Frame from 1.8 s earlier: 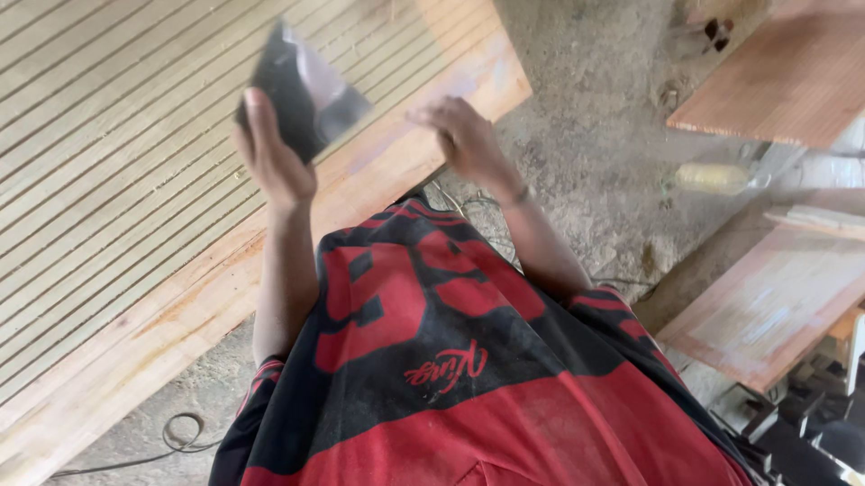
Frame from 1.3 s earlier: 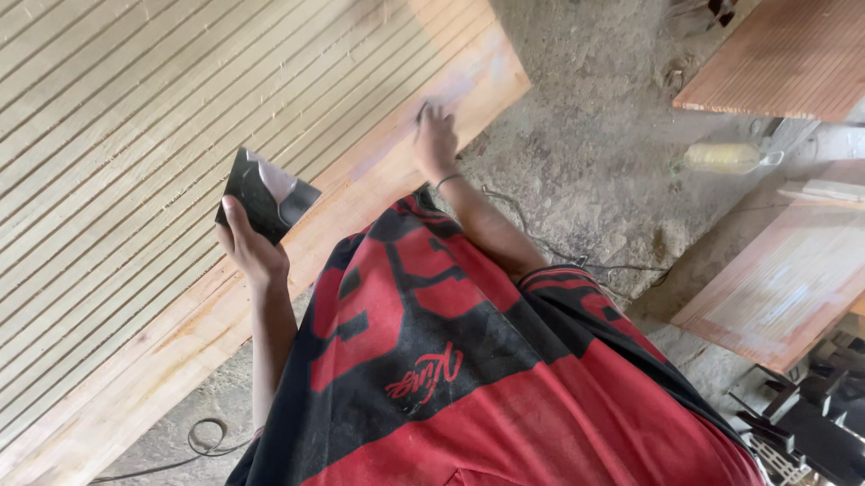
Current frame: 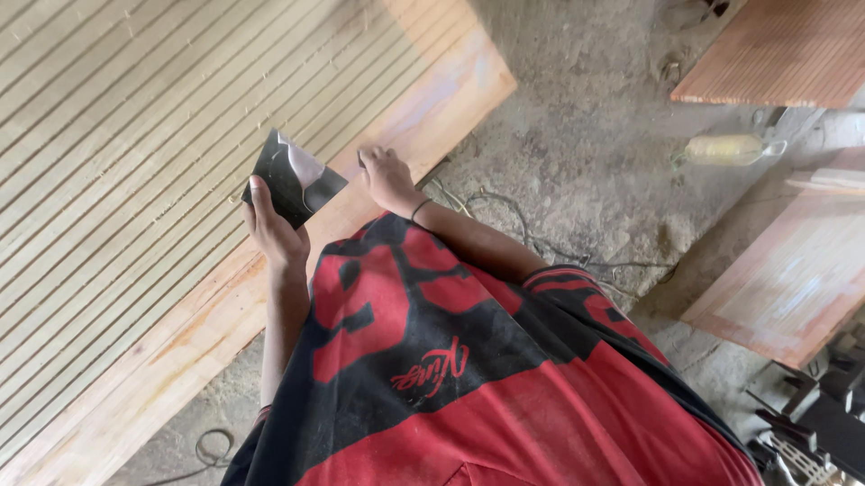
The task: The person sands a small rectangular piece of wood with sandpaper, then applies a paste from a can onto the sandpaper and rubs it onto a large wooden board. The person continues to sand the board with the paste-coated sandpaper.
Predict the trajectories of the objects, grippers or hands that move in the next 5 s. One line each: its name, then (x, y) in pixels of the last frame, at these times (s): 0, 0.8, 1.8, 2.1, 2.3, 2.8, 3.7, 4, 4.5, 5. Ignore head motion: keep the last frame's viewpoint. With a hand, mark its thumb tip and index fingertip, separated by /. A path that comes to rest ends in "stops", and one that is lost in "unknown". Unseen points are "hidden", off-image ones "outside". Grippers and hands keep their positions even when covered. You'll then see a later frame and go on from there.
large dark metal scraper plate: (292, 180) (328, 135) (314, 126) (277, 142) (269, 180) (260, 212) (280, 178) (279, 200) (297, 173) (277, 172)
small dark metal scraper blade: (364, 161) (386, 172) (394, 152) (475, 66) (486, 55) (484, 39) (483, 47) (477, 40) (402, 116) (423, 101)
left hand: (250, 181)/(262, 164) (274, 139)/(292, 119) (278, 116)/(289, 104) (229, 148)/(241, 128) (225, 182)/(236, 165) (215, 221)/(220, 215) (236, 184)/(246, 171) (235, 204)/(242, 194) (254, 171)/(267, 158) (234, 185)/(249, 153)
right hand: (365, 164)/(360, 144) (400, 180)/(372, 169) (411, 180)/(375, 165) (473, 70)/(458, 53) (488, 53)/(485, 42) (479, 40)/(483, 22) (478, 50)/(483, 46) (472, 44)/(477, 32) (405, 122)/(402, 111) (447, 112)/(425, 85)

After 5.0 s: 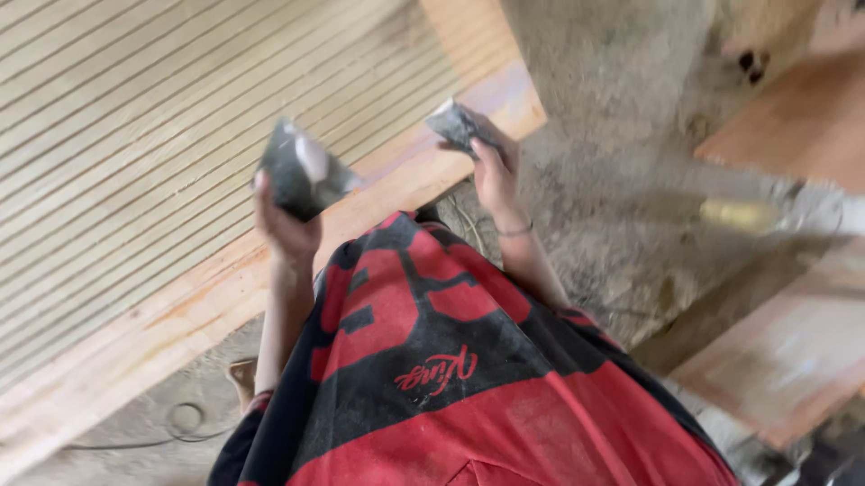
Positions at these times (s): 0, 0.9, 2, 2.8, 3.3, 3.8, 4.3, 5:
large dark metal scraper plate: (303, 170) (272, 185) (315, 260) (285, 335) (163, 400) (117, 420) (38, 473) outside
small dark metal scraper blade: (456, 127) (371, 181) (399, 288) (362, 378) (210, 429) (199, 378) (200, 304) (171, 324)
left hand: (260, 176)/(280, 148) (231, 201)/(238, 176) (294, 289)/(294, 257) (260, 373)/(253, 345) (142, 433)/(160, 402) (103, 468)/(108, 423) outside/(24, 482) outside
right hand: (477, 141)/(460, 112) (390, 204)/(347, 180) (415, 286)/(386, 312) (381, 362)/(359, 380) (243, 429)/(199, 446) (242, 370)/(205, 388) (207, 311)/(186, 311) (179, 336)/(159, 328)

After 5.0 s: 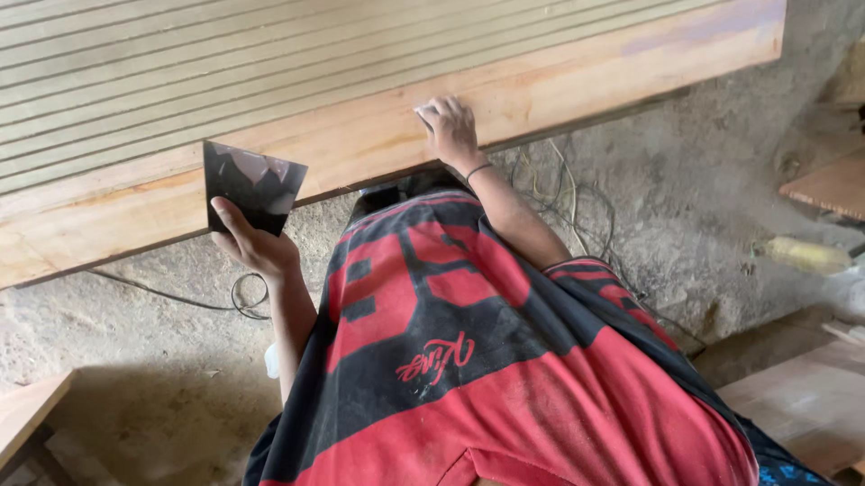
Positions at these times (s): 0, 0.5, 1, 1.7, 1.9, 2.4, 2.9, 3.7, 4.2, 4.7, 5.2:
large dark metal scraper plate: (251, 189) (245, 179) (297, 150) (313, 136) (303, 137) (280, 168) (270, 168) (386, 101) (467, 39) (404, 23) (347, 80)
small dark metal scraper blade: (428, 115) (453, 107) (473, 101) (503, 98) (507, 93) (411, 122) (506, 98) (536, 93) (570, 45) (538, 81) (537, 90)
left hand: (213, 214)/(226, 197) (206, 200)/(211, 185) (260, 162)/(265, 153) (274, 140)/(277, 132) (265, 143)/(266, 136) (241, 176)/(247, 164) (233, 174)/(235, 162) (374, 112)/(354, 90) (445, 30)/(459, 38) (379, 28)/(362, 11) (317, 71)/(306, 67)
right hand: (427, 131)/(415, 116) (453, 130)/(437, 107) (475, 123)/(462, 103) (501, 110)/(490, 88) (508, 102)/(498, 90) (405, 131)/(408, 110) (505, 108)/(493, 91) (542, 94)/(530, 81) (558, 84)/(544, 42) (526, 108)/(521, 82) (530, 108)/(521, 83)

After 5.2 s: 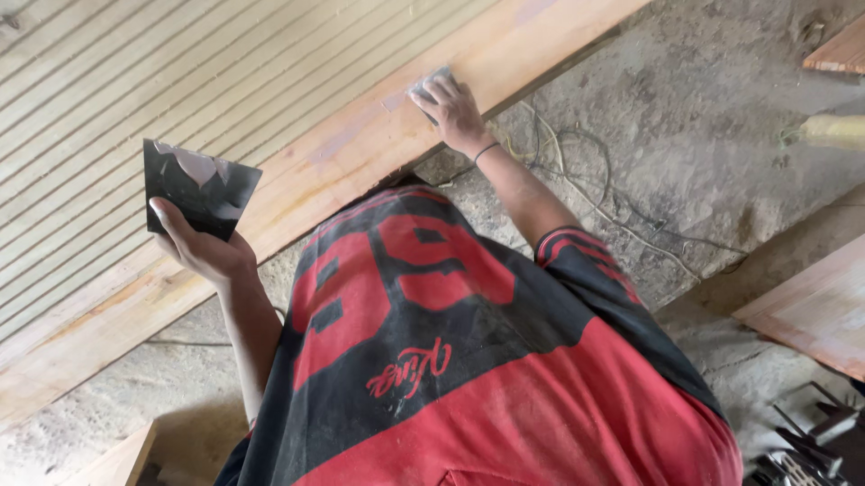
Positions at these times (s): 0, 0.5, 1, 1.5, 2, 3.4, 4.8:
large dark metal scraper plate: (197, 190) (198, 172) (218, 164) (238, 174) (270, 163) (189, 225) (212, 158)
small dark metal scraper blade: (432, 92) (444, 79) (473, 60) (492, 39) (514, 29) (327, 162) (412, 102)
left hand: (152, 209)/(154, 192) (153, 191)/(154, 177) (170, 176)/(172, 160) (198, 182)/(195, 170) (232, 170)/(229, 161) (143, 237)/(155, 212) (169, 174)/(198, 144)
right hand: (432, 112)/(411, 92) (450, 88)/(433, 77) (476, 77)/(454, 62) (494, 54)/(476, 43) (516, 41)/(499, 29) (337, 168)/(315, 151) (415, 107)/(402, 100)

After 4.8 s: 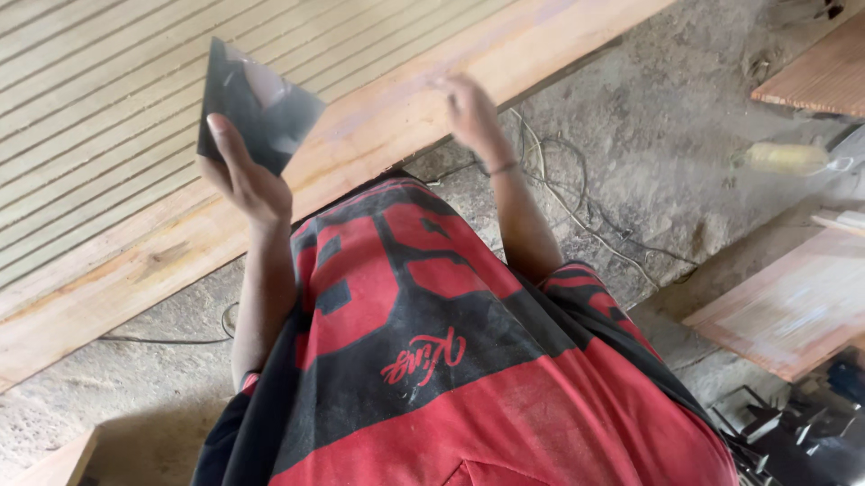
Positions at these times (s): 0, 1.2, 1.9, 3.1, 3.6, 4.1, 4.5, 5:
large dark metal scraper plate: (257, 111) (240, 156) (257, 160) (322, 121) (310, 99) (298, 134) (287, 140) (287, 137)
small dark metal scraper blade: (441, 85) (476, 64) (398, 95) (433, 126) (409, 130) (547, 11) (476, 51) (561, 4)
left hand: (213, 120)/(241, 95) (193, 166)/(199, 145) (212, 168)/(218, 152) (280, 117)/(287, 95) (265, 96)/(279, 79) (259, 130)/(275, 116) (246, 138)/(256, 124) (248, 135)/(268, 118)
right hand: (444, 91)/(431, 83) (467, 60)/(472, 49) (392, 108)/(397, 95) (436, 153)/(408, 128) (431, 139)/(405, 128) (544, 13)/(544, 10) (470, 58)/(479, 44) outside

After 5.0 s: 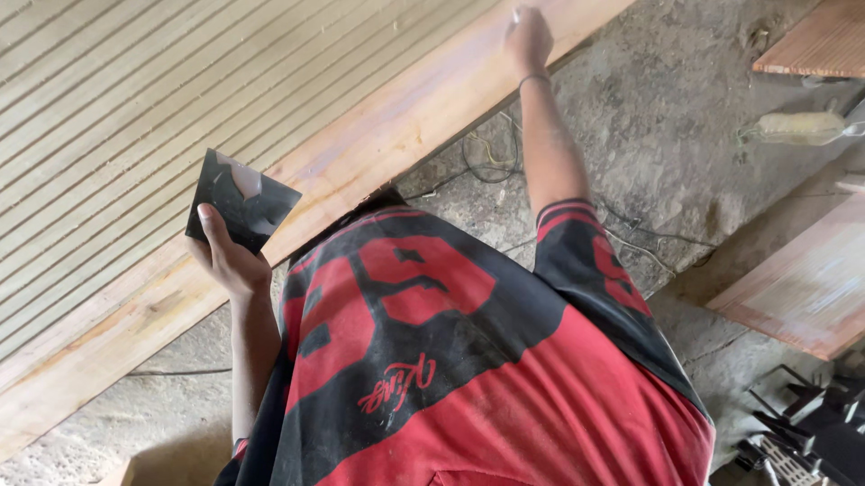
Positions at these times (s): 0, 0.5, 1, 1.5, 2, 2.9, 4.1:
large dark metal scraper plate: (242, 201) (233, 213) (216, 227) (138, 304) (95, 410) (48, 405) outside
small dark metal scraper blade: (516, 19) (407, 93) (271, 232) (164, 326) (75, 376) (72, 388) (112, 388)
left hand: (200, 207)/(222, 185) (187, 222)/(196, 202) (157, 240)/(186, 203) (77, 327)/(92, 291) (55, 412)/(66, 368) (6, 414)/(27, 366) outside
right hand: (508, 14)/(514, 4) (406, 97)/(407, 86) (299, 244)/(267, 223) (198, 332)/(137, 331) (114, 383)/(50, 392) (121, 393)/(40, 412) (151, 389)/(95, 404)

